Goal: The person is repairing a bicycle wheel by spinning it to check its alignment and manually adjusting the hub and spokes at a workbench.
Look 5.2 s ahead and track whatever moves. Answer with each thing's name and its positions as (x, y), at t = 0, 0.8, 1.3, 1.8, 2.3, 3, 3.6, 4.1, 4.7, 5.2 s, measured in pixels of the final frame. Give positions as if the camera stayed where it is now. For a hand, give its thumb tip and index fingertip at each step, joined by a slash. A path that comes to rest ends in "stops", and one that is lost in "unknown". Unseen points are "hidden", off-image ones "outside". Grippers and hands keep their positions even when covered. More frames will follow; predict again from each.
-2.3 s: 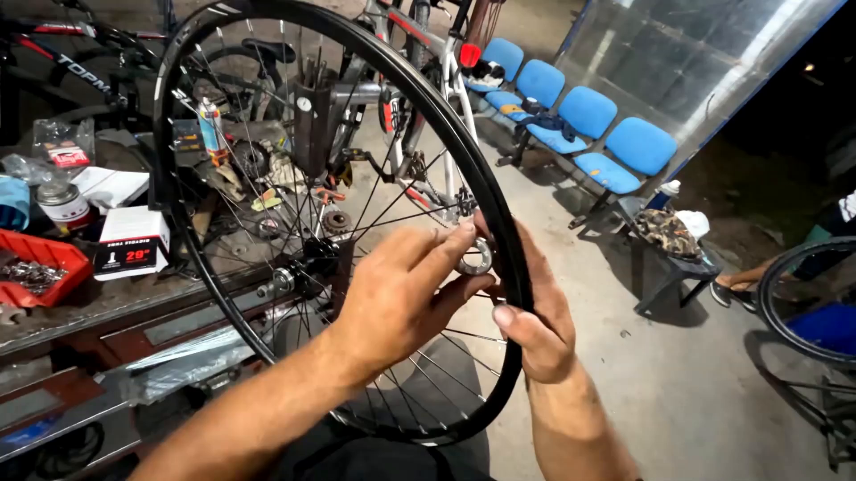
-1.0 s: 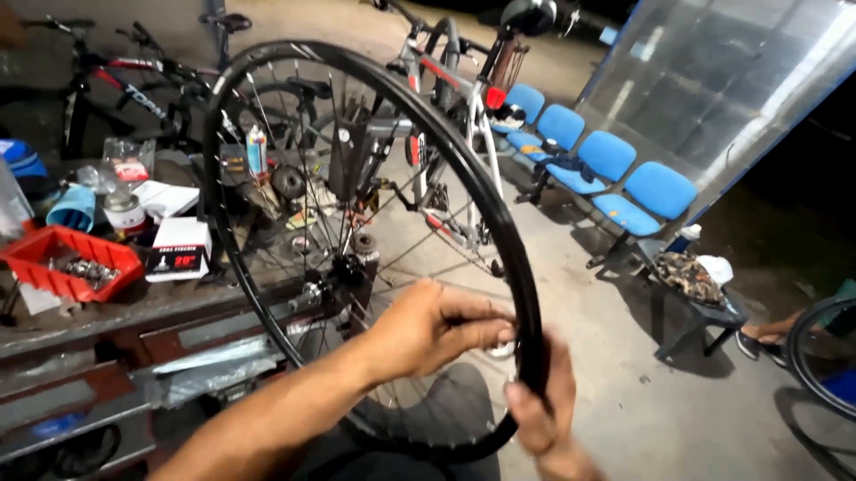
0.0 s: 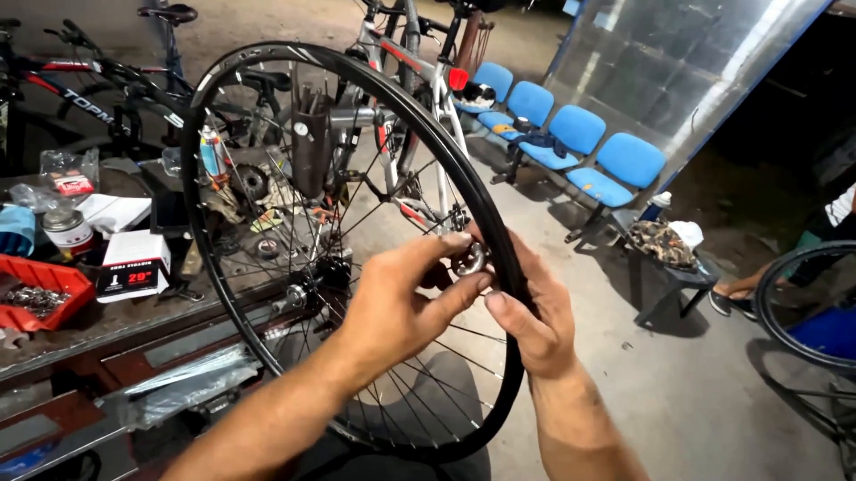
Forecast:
black spoked bicycle wheel: (344, 265) (323, 252) (344, 259) (349, 254) (347, 252) (346, 258) (345, 263) (360, 262) (362, 262) (409, 264)
round silver spoke wrench: (469, 258) (461, 314) (493, 349) (470, 315) (474, 273) (483, 277) (488, 335) (465, 301) (460, 289) (418, 329)
left hand: (486, 285)/(474, 246) (471, 346)/(468, 300) (497, 390)/(508, 331) (485, 339)/(475, 302) (487, 303)/(477, 261) (496, 306)/(493, 252) (493, 350)/(504, 311) (476, 322)/(463, 265) (452, 290)/(451, 268) (415, 316)/(419, 310)
right hand: (493, 296)/(484, 227) (481, 351)/(499, 305) (502, 314)/(493, 249) (499, 316)/(491, 253) (505, 321)/(513, 244) (503, 325)/(510, 266) (512, 357)/(513, 284) (491, 328)/(488, 268) (472, 345)/(485, 277) (459, 365)/(481, 320)

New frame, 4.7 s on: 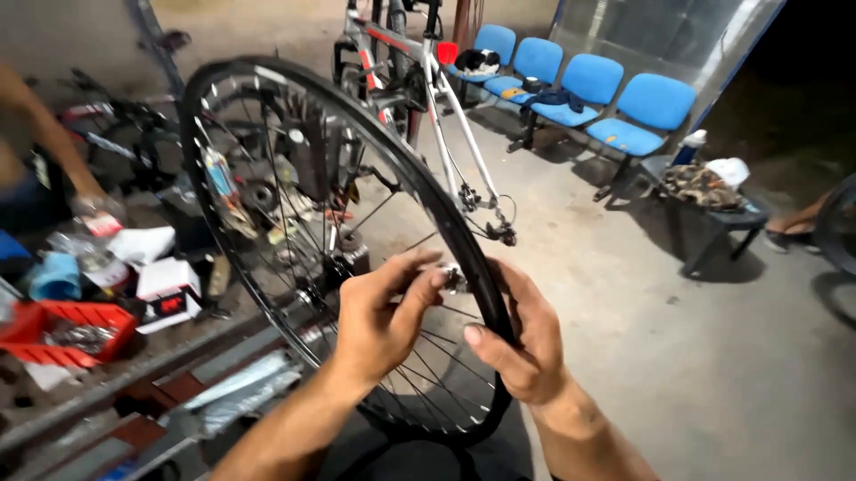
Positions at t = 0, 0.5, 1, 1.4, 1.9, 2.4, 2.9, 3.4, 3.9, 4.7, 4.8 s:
black spoked bicycle wheel: (345, 265) (389, 260) (391, 258) (349, 260) (346, 259) (416, 268) (383, 277) (382, 255) (336, 252) (322, 252) (315, 251)
round silver spoke wrench: (449, 278) (419, 321) (456, 330) (432, 248) (429, 249) (427, 267) (410, 321) (431, 290) (442, 256) stops
left hand: (441, 280)/(439, 256) (414, 309)/(418, 302) (475, 351)/(461, 304) (450, 271)/(430, 220) (448, 281)/(422, 218) (423, 281)/(422, 241) (442, 333)/(433, 309) (452, 313)/(427, 277) (464, 274)/(434, 237) (450, 273)/(442, 228) (441, 270)/(434, 237)
right hand: (467, 333)/(475, 261) (456, 355)/(473, 307) (474, 305)/(457, 236) (454, 303)/(456, 221) (452, 313)/(456, 228) (476, 325)/(471, 246) (451, 368)/(468, 313) (469, 289)/(463, 210) (453, 296)/(458, 213) (463, 288)/(469, 239) (456, 290)/(461, 245)

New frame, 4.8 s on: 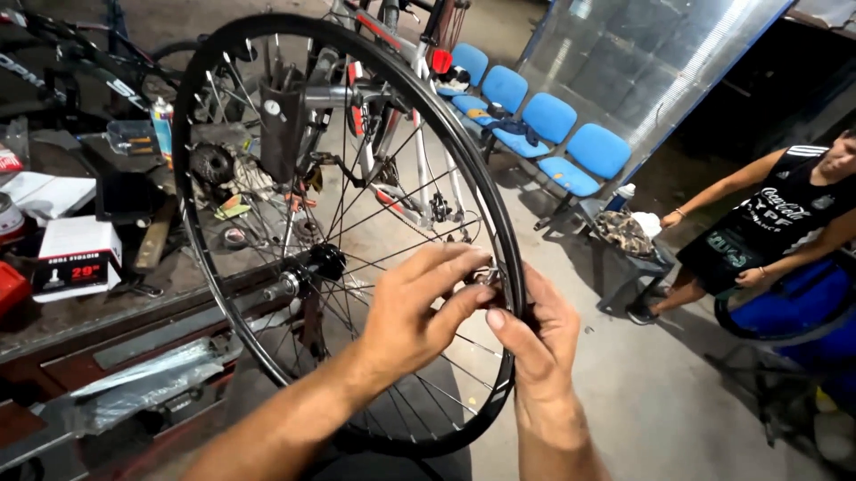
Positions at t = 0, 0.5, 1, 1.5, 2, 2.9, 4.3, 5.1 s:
black spoked bicycle wheel: (338, 249) (330, 238) (330, 244) (325, 248) (326, 245) (366, 261) (357, 255) (351, 247)
round silver spoke wrench: (486, 277) (472, 325) (458, 267) (464, 266) (464, 289) (488, 268) (456, 322) (473, 263)
left hand: (485, 291)/(483, 256) (480, 362)/(489, 304) (477, 291)/(456, 249) (461, 288)/(468, 245) (459, 286)/(467, 267) (496, 294)/(494, 236) (458, 340)/(459, 291) (470, 289)/(466, 239)
right hand: (494, 313)/(494, 266) (506, 317)/(510, 249) (489, 309)/(487, 246) (485, 318)/(491, 244) (479, 334)/(468, 312) (506, 313)/(510, 241) (486, 325)/(480, 251) (484, 317)/(476, 240)

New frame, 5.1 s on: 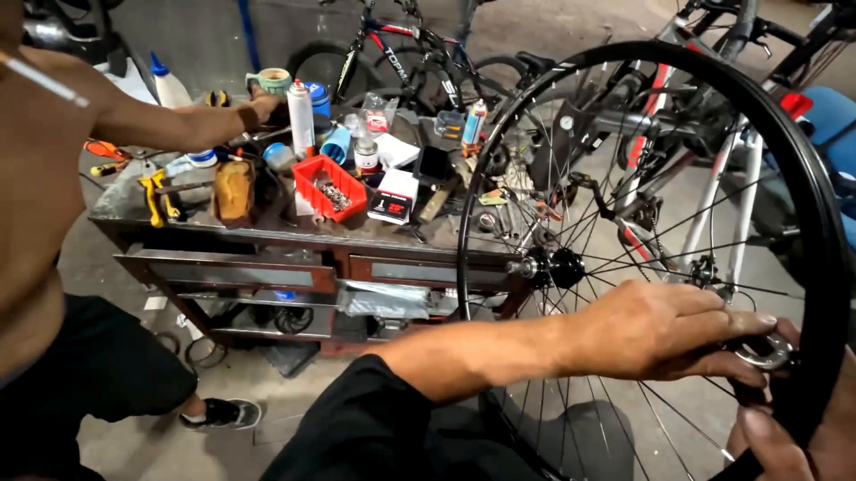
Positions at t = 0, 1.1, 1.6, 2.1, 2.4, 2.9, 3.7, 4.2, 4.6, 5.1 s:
black spoked bicycle wheel: (615, 270) (624, 271) (656, 284) (645, 283) (638, 285) (624, 275) (613, 262) (612, 259) (591, 251) (611, 263)
round silver spoke wrench: (764, 350) (757, 399) (774, 343) (785, 336) (775, 353) (731, 412) (767, 324) (758, 333) (747, 331) (767, 410)
left hand: (742, 376)/(767, 320) (747, 430)/(780, 383) (775, 371)/(790, 303) (765, 354)/(797, 321) (770, 378)/(795, 335) (718, 456)/(760, 399) (756, 362)/(804, 303) (735, 364)/(768, 307) (749, 317)/(767, 330) (762, 451)/(760, 418)
right hand: (751, 415)/(779, 328) (757, 463)/(790, 387) (800, 410)/(813, 333) (782, 414)/(842, 323) (779, 434)/(825, 348) (755, 453)/(790, 379) (759, 411)/(811, 323) (755, 416)/(809, 338) (731, 416)/(792, 360) (804, 402)/(807, 311)

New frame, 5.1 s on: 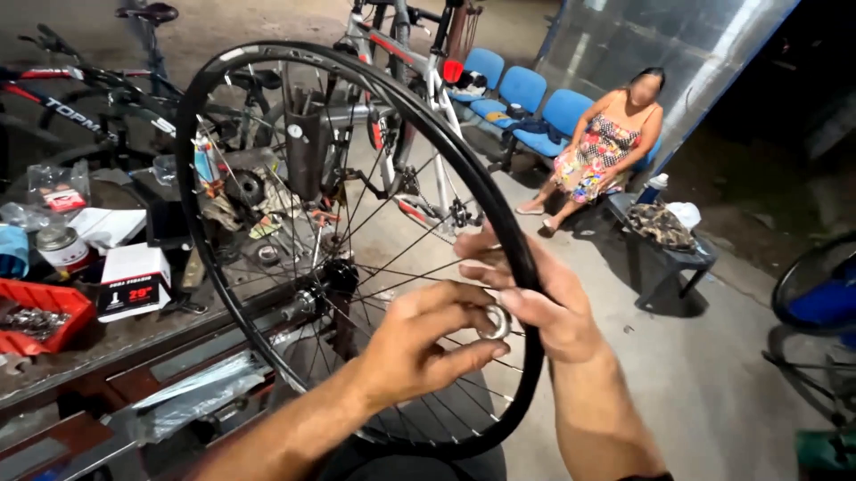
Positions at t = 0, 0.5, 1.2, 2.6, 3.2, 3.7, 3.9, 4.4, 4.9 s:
black spoked bicycle wheel: (348, 265) (358, 268) (344, 266) (447, 273) (461, 283) (470, 285) (417, 269) (384, 263) (355, 255)
round silver spoke wrench: (494, 321) (479, 263) (474, 274) (456, 285) (423, 290) (422, 291) (439, 331) (474, 319) (480, 273)
left hand: (502, 353)/(493, 329) (490, 291)/(477, 252) (470, 281)/(474, 250) (451, 304)/(455, 264) (425, 260)/(414, 296) (415, 283)/(419, 270) (440, 321)/(424, 330) (485, 340)/(481, 287) (486, 297)/(483, 245)
right hand: (509, 300)/(489, 231) (513, 310)/(494, 238) (493, 314)/(498, 257) (509, 330)/(518, 249) (505, 337)/(494, 270) (495, 341)/(512, 275) (490, 369)/(504, 316) (504, 312)/(486, 254) (498, 316)/(499, 238)

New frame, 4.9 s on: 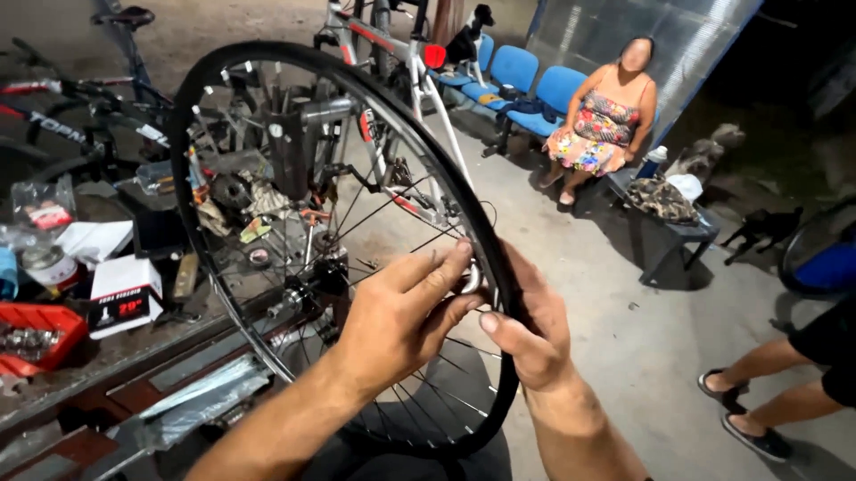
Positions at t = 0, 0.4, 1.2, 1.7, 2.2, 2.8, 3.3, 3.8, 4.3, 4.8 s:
black spoked bicycle wheel: (337, 265) (337, 275) (329, 268) (345, 273) (350, 265) (333, 279) (338, 284) (342, 280) (328, 276) (324, 279)
round silver spoke wrench: (467, 277) (471, 268) (470, 290) (462, 289) (475, 242) (465, 252) (488, 272) (485, 273) (451, 281) (459, 276)
left hand: (475, 300)/(468, 248) (467, 277)/(471, 248) (471, 268)/(482, 277) (473, 308)/(466, 253) (479, 273)/(482, 227) (456, 258)/(454, 227) (471, 263)/(487, 270) (503, 307)/(488, 244) (471, 300)/(453, 263) (475, 296)/(456, 254)
right hand: (489, 320)/(487, 237) (495, 307)/(499, 235) (496, 326)/(494, 302) (496, 292)/(467, 233) (514, 302)/(501, 211) (511, 304)/(507, 229) (522, 320)/(513, 239) (526, 323)/(528, 232) (531, 246)/(495, 196) (501, 250)/(482, 171)

